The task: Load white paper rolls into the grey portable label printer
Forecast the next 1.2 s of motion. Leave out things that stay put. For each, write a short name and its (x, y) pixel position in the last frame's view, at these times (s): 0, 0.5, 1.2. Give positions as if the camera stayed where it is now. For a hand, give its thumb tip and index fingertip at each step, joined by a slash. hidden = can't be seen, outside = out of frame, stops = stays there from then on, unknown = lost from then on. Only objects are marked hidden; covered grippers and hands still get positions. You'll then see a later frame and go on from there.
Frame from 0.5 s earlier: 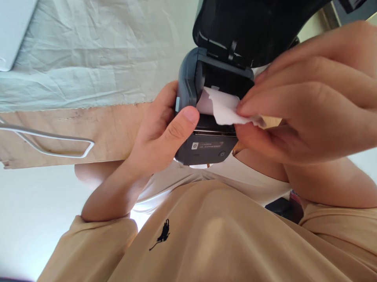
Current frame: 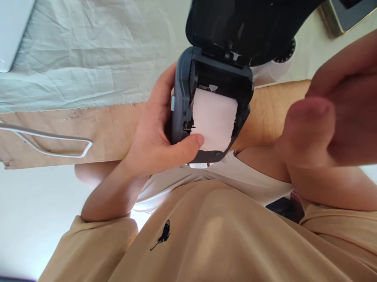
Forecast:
white paper roll with narrow core: (214, 118) (212, 147) (207, 141)
left hand: (206, 135)/(189, 62) (210, 142)/(200, 70) (213, 113)/(201, 58)

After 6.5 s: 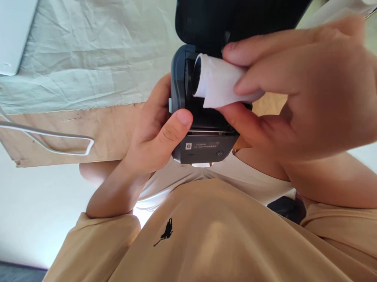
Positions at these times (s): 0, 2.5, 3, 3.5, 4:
grey portable label printer: (206, 110) (207, 99) (204, 99) (211, 101) (212, 116)
white paper roll with wide black core: (223, 81) (206, 136) (201, 142) (213, 119) hidden
right hand: (232, 76)/(206, 91) (236, 112)/(201, 48) (224, 140)/(200, 51) unknown

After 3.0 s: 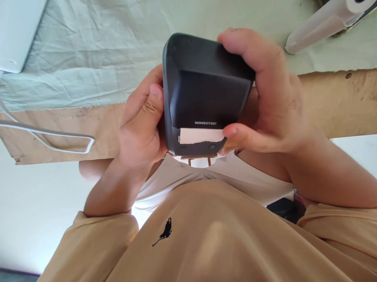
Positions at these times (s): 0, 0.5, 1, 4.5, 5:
grey portable label printer: (205, 96) (211, 98) (212, 113) (210, 101) (214, 104)
white paper roll with narrow core: hidden hidden hidden (208, 111) (215, 114)
white paper roll with wide black core: (201, 136) (214, 112) hidden (266, 54) (266, 54)

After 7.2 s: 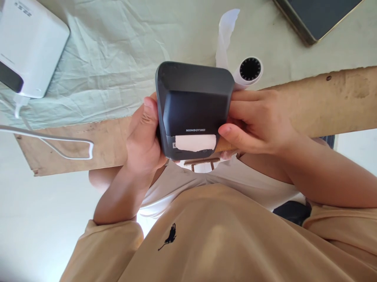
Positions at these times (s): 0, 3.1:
white paper roll with narrow core: (196, 143) (288, 40)
left hand: (152, 88)/(183, 115) (156, 85)/(187, 84)
right hand: (220, 128)/(236, 127) (300, 63)/(282, 38)

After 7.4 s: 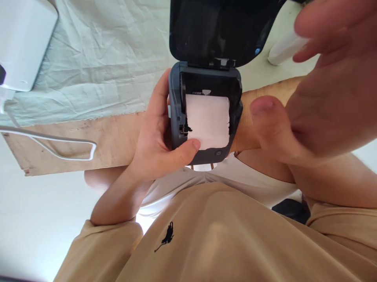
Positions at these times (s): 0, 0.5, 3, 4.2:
white paper roll with wide black core: (207, 119) (209, 145) hidden (270, 68)
left hand: (204, 143)/(180, 67) (205, 144)/(187, 76) (187, 118)/(204, 100) (183, 100)/(199, 99)

